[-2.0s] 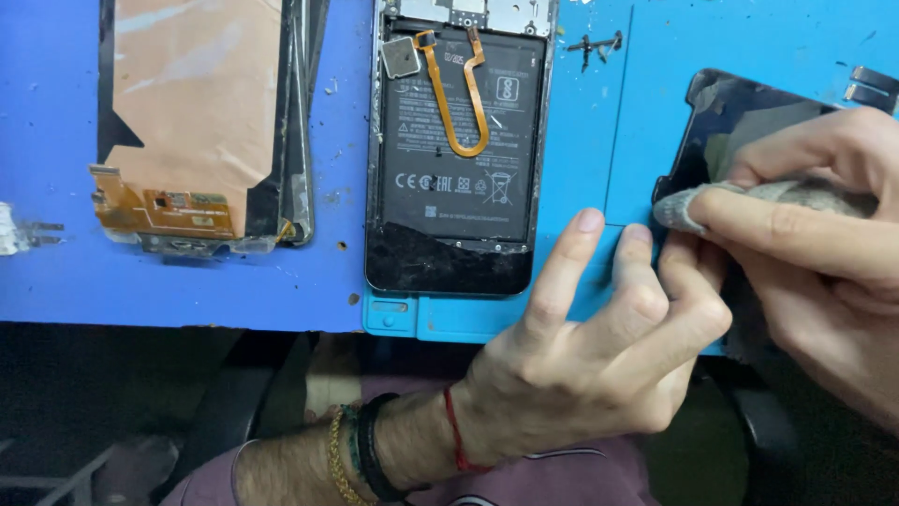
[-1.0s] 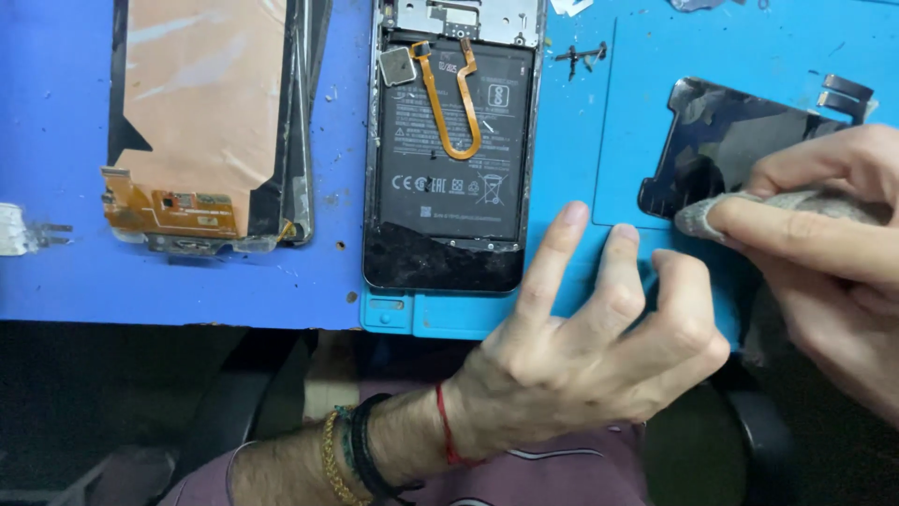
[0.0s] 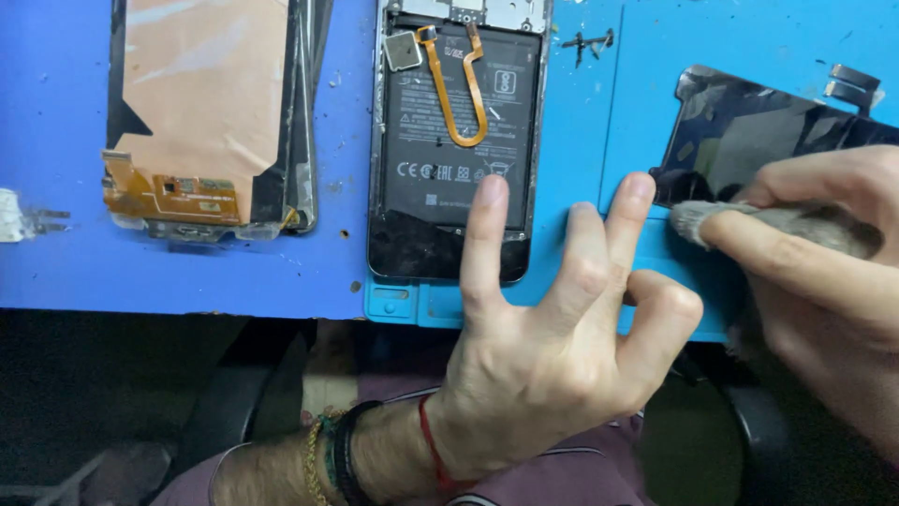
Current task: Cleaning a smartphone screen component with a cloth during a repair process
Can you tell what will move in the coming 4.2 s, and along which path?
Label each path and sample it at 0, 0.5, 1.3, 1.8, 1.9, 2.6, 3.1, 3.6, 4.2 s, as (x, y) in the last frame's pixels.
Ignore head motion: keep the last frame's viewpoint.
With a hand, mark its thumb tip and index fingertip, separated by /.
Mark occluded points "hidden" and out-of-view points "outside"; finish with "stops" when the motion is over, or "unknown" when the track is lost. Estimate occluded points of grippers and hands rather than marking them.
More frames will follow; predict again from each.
grey cleaning cloth: (780, 225) (767, 204) (764, 177) (762, 175) (788, 201) (777, 184) (789, 177) (797, 161) (787, 234)
black glossy screen panel: (766, 148) (763, 141) (762, 117) (762, 118) (782, 134) (769, 122) (774, 123) (778, 118) (827, 125)
left hand: (652, 269)/(622, 298) (653, 275)/(623, 301) (648, 271)/(621, 299) (655, 268)/(625, 300) (658, 273)/(628, 305) (662, 267)/(627, 303) (666, 266)/(626, 300) (684, 268)/(661, 276) (680, 247)/(679, 197)
right hand: (750, 235)/(696, 227) (719, 206)/(691, 199) (692, 177)/(680, 180) (697, 174)/(681, 177) (726, 204)/(704, 194) (710, 183)/(687, 177) (711, 174)/(704, 177) (724, 161)/(709, 163) (765, 238)/(725, 212)

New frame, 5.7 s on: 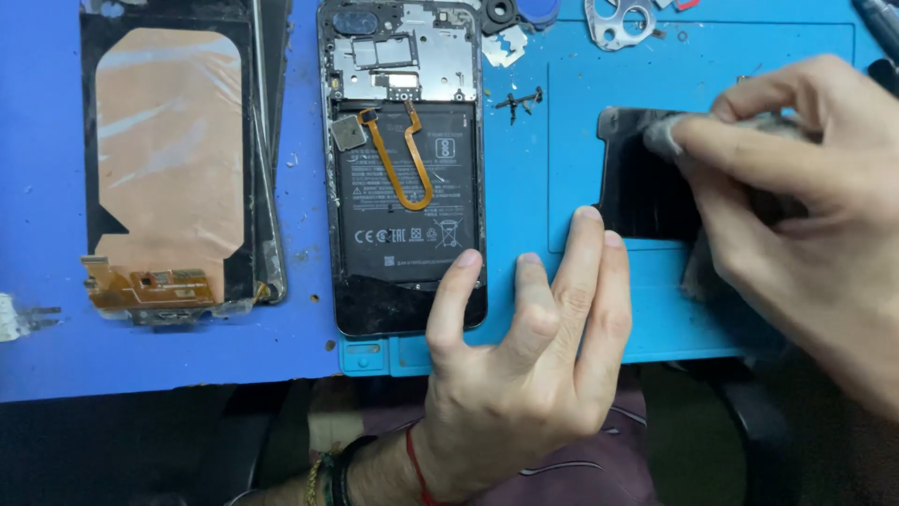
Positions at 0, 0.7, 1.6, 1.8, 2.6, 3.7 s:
grey cleaning cloth: (744, 129) (743, 132) (735, 217) (710, 198) (703, 210) (797, 259)
black glossy screen panel: (681, 180) (667, 175) (757, 153) (734, 155) (730, 160) (793, 166)
left hand: (613, 283)/(608, 239) (619, 261)/(607, 239) (622, 291)/(616, 238) (619, 293)/(615, 240) (615, 291)/(612, 242) (622, 275)/(619, 241)
right hand: (690, 131)/(668, 134) (682, 145)/(665, 137) (670, 225)/(650, 219) (659, 218)/(639, 199) (668, 213)/(637, 217) (745, 276)/(726, 243)

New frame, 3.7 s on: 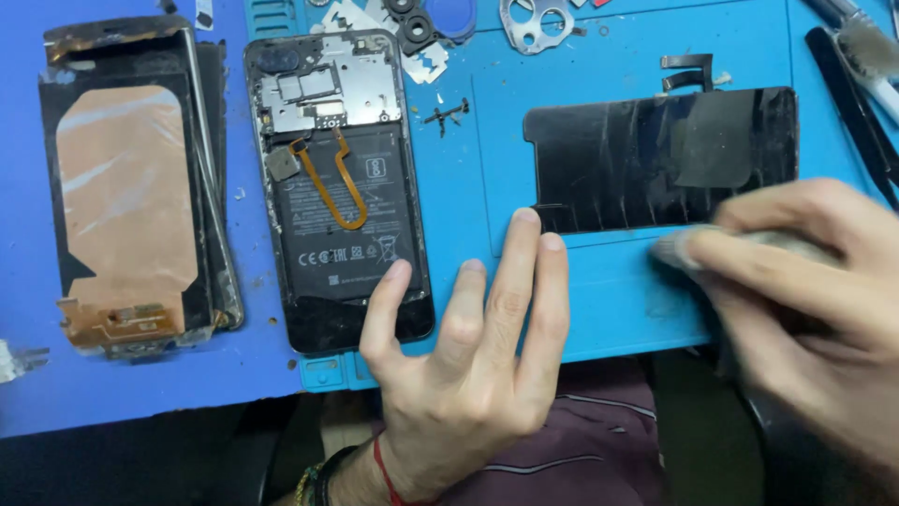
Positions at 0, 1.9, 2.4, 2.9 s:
black glossy screen panel: (663, 159) (595, 197) stops
left hand: (547, 276)/(548, 241) (562, 292)/(538, 243) unknown

